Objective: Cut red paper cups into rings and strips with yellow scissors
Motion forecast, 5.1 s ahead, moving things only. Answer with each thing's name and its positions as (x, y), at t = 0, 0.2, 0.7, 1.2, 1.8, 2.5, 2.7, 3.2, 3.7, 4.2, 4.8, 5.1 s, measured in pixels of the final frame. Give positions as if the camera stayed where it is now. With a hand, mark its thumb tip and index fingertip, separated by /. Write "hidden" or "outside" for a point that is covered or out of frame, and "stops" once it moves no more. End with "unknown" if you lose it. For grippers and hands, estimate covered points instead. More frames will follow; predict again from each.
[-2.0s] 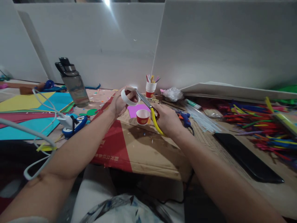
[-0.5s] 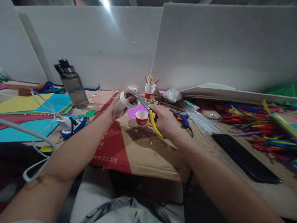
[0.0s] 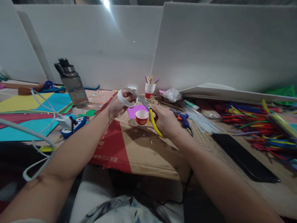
yellow-handled scissors: (149, 109) (150, 110) (161, 104) (160, 105) (149, 108) stops
white paper cup ring: (128, 97) (128, 99) (138, 105) (144, 113) (129, 98) (133, 99) stops
left hand: (139, 95)/(136, 98) (139, 96)/(136, 99) (142, 97)/(136, 96) (149, 107)/(146, 103) (132, 87)/(127, 88) (137, 92)/(132, 93) (137, 93)/(133, 94) (137, 93)/(134, 94) (138, 93)/(134, 95) (137, 91)/(133, 94) (138, 92)/(135, 95) (137, 94)/(135, 96)
right hand: (152, 115)/(147, 110) (152, 114)/(147, 112) (150, 104)/(154, 105) (147, 111)/(152, 105) (145, 113)/(146, 112) (149, 116)/(147, 107) (150, 116)/(147, 107) stops

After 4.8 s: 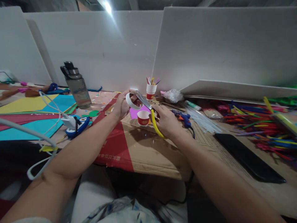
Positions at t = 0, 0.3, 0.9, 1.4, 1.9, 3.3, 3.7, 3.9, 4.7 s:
yellow-handled scissors: (151, 109) (151, 109) (151, 109) (150, 109) (151, 110) (151, 109) (151, 109) (153, 110) (161, 106)
white paper cup ring: (134, 100) (133, 99) (132, 98) (131, 100) (132, 101) (133, 103) (133, 102) (134, 103) (149, 114)
left hand: (140, 93)/(137, 95) (139, 94)/(137, 96) (139, 95)/(137, 96) (138, 95)/(135, 96) (140, 97)/(136, 97) (142, 100)/(138, 100) (143, 99)/(139, 100) (145, 101)/(142, 103) (157, 118)/(152, 124)

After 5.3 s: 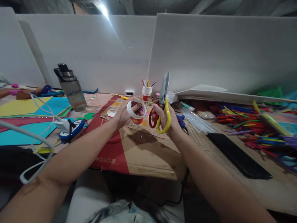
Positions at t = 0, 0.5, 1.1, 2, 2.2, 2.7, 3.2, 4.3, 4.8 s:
yellow-handled scissors: (163, 105) (161, 105) (147, 110) stops
white paper cup ring: (136, 110) (138, 113) (132, 104) (130, 104) (129, 104) (130, 103) (130, 104) (129, 105) (128, 105)
left hand: (143, 103)/(141, 105) (146, 106)/(141, 104) (137, 98)/(133, 97) (137, 100)/(134, 99) (137, 100)/(133, 100) (137, 98)/(133, 100) (137, 98)/(133, 98) (138, 102)/(134, 103) (138, 102)/(136, 103)
right hand: (152, 104)/(154, 103) (149, 106)/(152, 104) (147, 117)/(144, 110) (149, 118)/(145, 111) (149, 117)/(145, 112) (147, 116)/(145, 112) (146, 118)/(145, 111) (148, 118)/(145, 110) (148, 119)/(145, 112)

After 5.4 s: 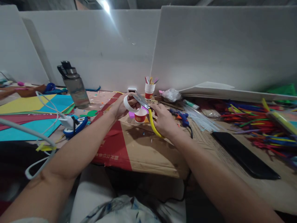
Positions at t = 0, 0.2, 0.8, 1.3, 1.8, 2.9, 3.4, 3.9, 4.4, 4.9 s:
yellow-handled scissors: (149, 109) (149, 109) (159, 108) (161, 105) (159, 107) (158, 108) (158, 109) (156, 106) (151, 109) (149, 109)
white paper cup ring: (132, 102) (133, 103) (140, 109) (150, 115) (143, 111) (150, 113) (149, 114) (137, 104) (133, 100) (133, 102)
left hand: (140, 99)/(138, 100) (142, 100)/(139, 102) (149, 105)/(142, 101) (155, 119)/(150, 124) (150, 105)/(148, 107) (152, 111)/(151, 112) (148, 106)/(148, 104) (142, 96)/(138, 97) (139, 94)/(136, 95) (139, 96)/(137, 97)
right hand: (150, 117)/(147, 107) (150, 116)/(147, 110) (150, 108)/(151, 106) (149, 111)/(153, 104) (148, 111)/(150, 108) (147, 112)/(148, 112) (149, 116)/(148, 114) (147, 107)/(150, 108) (145, 112)/(148, 112) (147, 115)/(144, 110)

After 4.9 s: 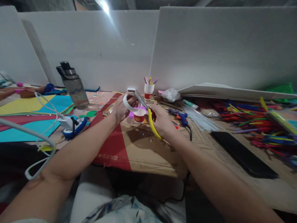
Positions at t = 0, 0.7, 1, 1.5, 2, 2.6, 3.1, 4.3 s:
yellow-handled scissors: (148, 110) (148, 109) (148, 110) (148, 110) (151, 110) (160, 105) (162, 104) (168, 100)
white paper cup ring: (132, 102) (130, 101) (129, 101) (127, 99) (128, 99) (144, 110) (144, 105) (150, 104)
left hand: (138, 97)/(136, 97) (138, 96)/(135, 99) (137, 97)/(136, 99) (138, 97)/(136, 100) (138, 96)/(135, 99) (150, 105)/(144, 103) (145, 102)/(140, 103) (138, 93)/(139, 101)
right hand: (146, 116)/(144, 110) (147, 116)/(145, 113) (147, 116)/(144, 112) (148, 116)/(145, 111) (147, 113)/(149, 115) (147, 107)/(152, 104) (152, 102)/(155, 104) (154, 105)/(159, 97)

